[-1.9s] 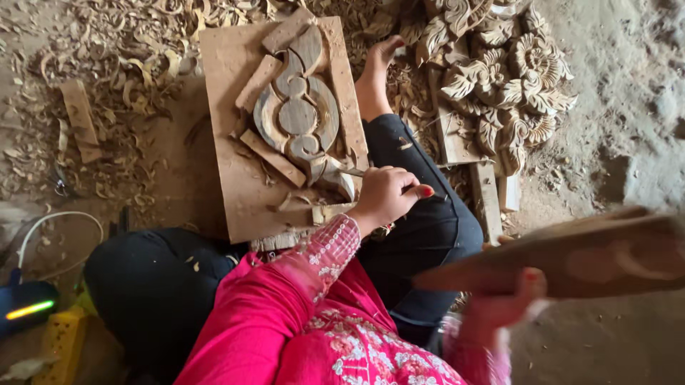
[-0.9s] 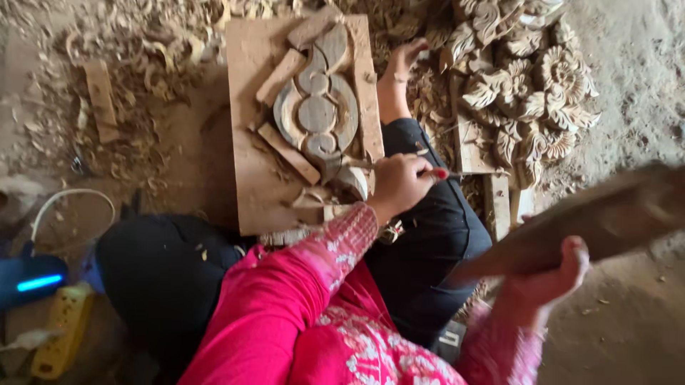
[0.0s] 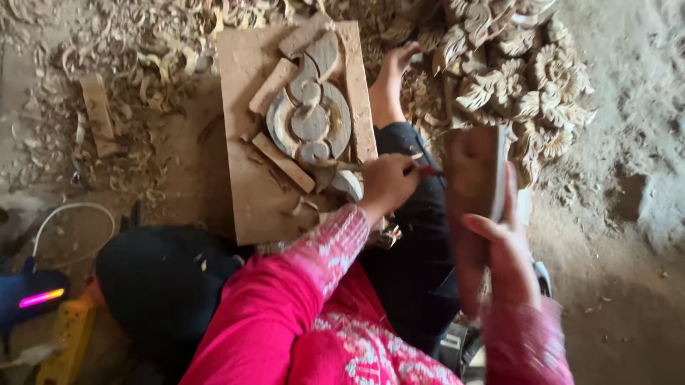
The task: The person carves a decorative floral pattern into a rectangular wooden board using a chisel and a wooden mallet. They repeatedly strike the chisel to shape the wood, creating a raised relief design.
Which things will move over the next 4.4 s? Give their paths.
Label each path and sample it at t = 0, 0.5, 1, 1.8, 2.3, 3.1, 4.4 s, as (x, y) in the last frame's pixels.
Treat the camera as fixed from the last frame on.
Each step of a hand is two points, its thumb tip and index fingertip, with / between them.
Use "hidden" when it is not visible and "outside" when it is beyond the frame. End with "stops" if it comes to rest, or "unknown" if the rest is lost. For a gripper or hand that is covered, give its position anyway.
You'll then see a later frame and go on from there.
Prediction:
metal chisel: (390, 168) (395, 178) (334, 176) (303, 141) (337, 120) (303, 103) (402, 206)
wooden block mallet: (474, 203) (521, 206) (505, 270) (505, 271) (507, 261) (522, 190) (506, 285)
left hand: (428, 169)/(415, 172) (437, 172)/(430, 175) (329, 167)/(334, 158) (322, 159)/(323, 154) (346, 140)/(340, 137) (337, 121)/(334, 116) (431, 222)/(419, 221)
right hand: (472, 227)/(509, 169) (503, 229)/(550, 172) (478, 278)/(546, 257) (476, 278)/(534, 267) (474, 274)/(544, 259) (487, 218)/(562, 177) (454, 295)/(537, 247)

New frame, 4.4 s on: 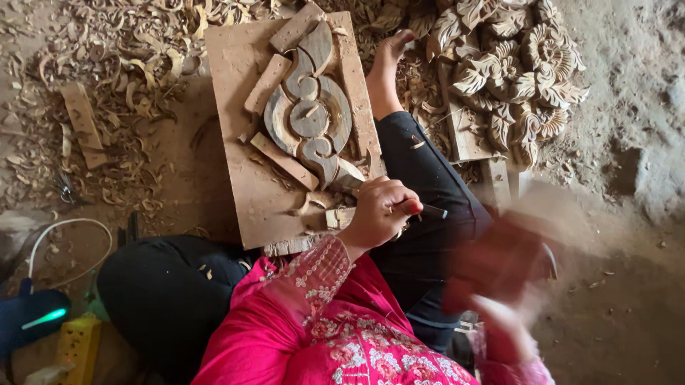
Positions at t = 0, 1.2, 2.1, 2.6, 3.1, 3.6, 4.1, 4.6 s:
metal chisel: (394, 192) (396, 201) (380, 180) (388, 192) (392, 197) (382, 200) (384, 206) (366, 208)
wooden block mallet: (501, 262) (522, 235) (520, 223) (515, 219) (568, 246) (471, 229) (561, 260) (437, 245)
left hand: (423, 206)/(412, 206) (439, 238)/(425, 232) (426, 187)/(415, 187) (446, 217)/(430, 209) (430, 209)/(414, 208) (427, 208)/(408, 205) (417, 217)/(399, 211) (401, 222)/(387, 211)
right hand: (451, 276)/(529, 223) (489, 271)/(576, 225) (482, 254)/(537, 194) (491, 252)/(562, 197) (520, 289)/(589, 244) (453, 274)/(519, 216) (482, 283)/(540, 227) (416, 284)/(478, 227)

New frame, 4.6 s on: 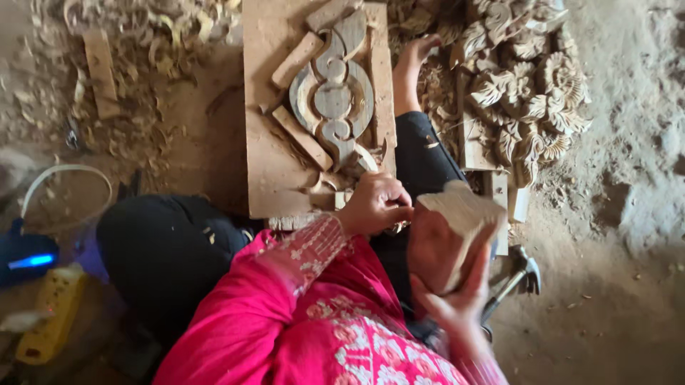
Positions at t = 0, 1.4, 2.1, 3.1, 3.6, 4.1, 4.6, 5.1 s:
metal chisel: (383, 199) (344, 154) hidden (356, 123) (376, 133) (343, 186) (351, 114) (314, 158)
wooden block mallet: (449, 244) (483, 242) (414, 126) (501, 177) (618, 169) (480, 182) (510, 186) (511, 197)
left hand: (417, 217)/(403, 206) (356, 161)/(349, 157) (353, 157)/(355, 151) (366, 132)/(358, 131) (380, 131)/(366, 137) (356, 192)/(352, 190) (365, 124)/(357, 123) (333, 160)/(328, 155)
right hand: (423, 280)/(494, 231) (454, 267)/(518, 233) (403, 222)/(426, 101) (478, 225)/(553, 146) (520, 245)/(646, 126) (466, 226)/(523, 155) (484, 228)/(553, 167) (486, 235)/(550, 177)

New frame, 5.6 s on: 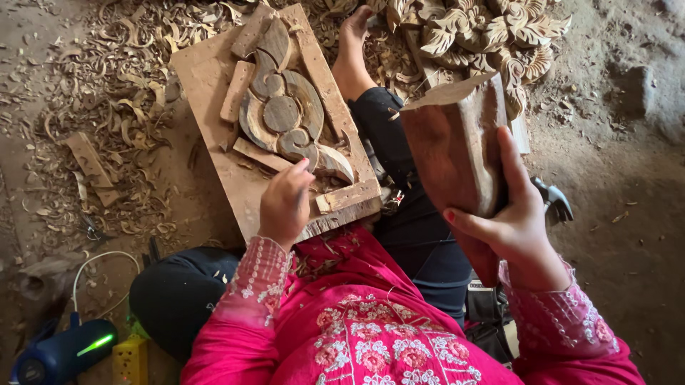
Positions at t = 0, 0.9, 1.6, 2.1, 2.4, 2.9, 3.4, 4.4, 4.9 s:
metal chisel: (301, 190) (262, 176) (299, 182) (311, 192) (318, 199) (329, 209) (379, 194) (367, 202) (351, 188)
wooden block mallet: (460, 160) (450, 182) (445, 187) (346, 195) (346, 197) (484, 191) (509, 218) (451, 232) (450, 219)
left hand: (309, 180)/(308, 173) (269, 171)/(266, 169) (314, 178)/(309, 173) (335, 182)/(317, 159) (336, 182)/(331, 164) (337, 214)/(329, 207) (411, 215)/(406, 204) (401, 220)/(390, 209) (394, 221)/(380, 209)
right hand: (450, 216)/(502, 129) (437, 224)/(484, 147) (437, 234)/(480, 155) (382, 258)/(367, 178) (374, 256)/(359, 167) (465, 218)/(519, 159) (479, 239)/(553, 207) (433, 277)/(488, 221) (438, 273)/(484, 205)

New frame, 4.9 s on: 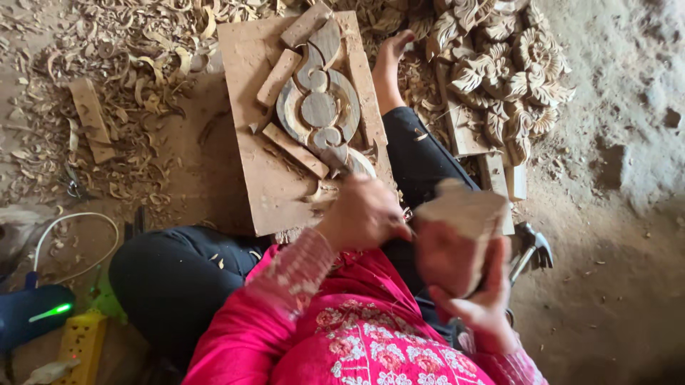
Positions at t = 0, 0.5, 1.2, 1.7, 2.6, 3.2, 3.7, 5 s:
metal chisel: (369, 196) (399, 216) (384, 214) (387, 226) (340, 210) (342, 204) (317, 203) hidden
wooden block mallet: (458, 244) (491, 249) (449, 264) (490, 248) (460, 243) (355, 341) (350, 329) (367, 261)
left hand: (407, 236)/(394, 222) (433, 244)/(419, 228) (407, 232)/(397, 223) (403, 238)/(406, 235) (344, 208)/(348, 203) (344, 199)/(345, 197) (328, 193)/(320, 192) (353, 219)/(351, 208)
right hand: (438, 294)/(493, 236) (465, 275)/(525, 246) (424, 296)/(481, 262) (460, 279)/(527, 241) (442, 281)/(485, 246) outside/(371, 330) (371, 358)/(371, 363) (390, 305)/(387, 265)

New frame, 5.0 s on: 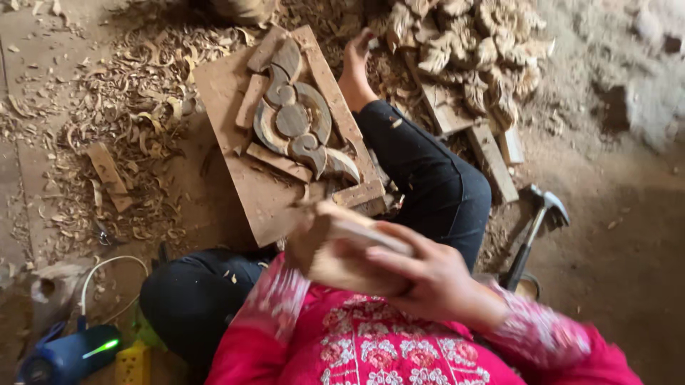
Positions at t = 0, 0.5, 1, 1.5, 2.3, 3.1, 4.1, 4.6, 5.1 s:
metal chisel: hidden (388, 213) (377, 208) (372, 207) (374, 208) (352, 194) (317, 213) stops
wooden block mallet: (353, 255) (498, 212) (504, 220) (520, 290) (493, 235) (401, 248) (479, 200) stops
left hand: (346, 220)/(340, 210) (407, 225)/(404, 210) (405, 225)/(394, 216) (393, 222)/(383, 216) (402, 226)/(391, 217) (389, 233)/(379, 223) (353, 211)/(340, 217) stops
right hand: (386, 294)/(369, 254) (474, 237)/(529, 192) (479, 255)/(537, 204) (431, 300)/(453, 242) (471, 284)/(537, 232) (422, 294)/(437, 244) (461, 232)/(514, 191) stops

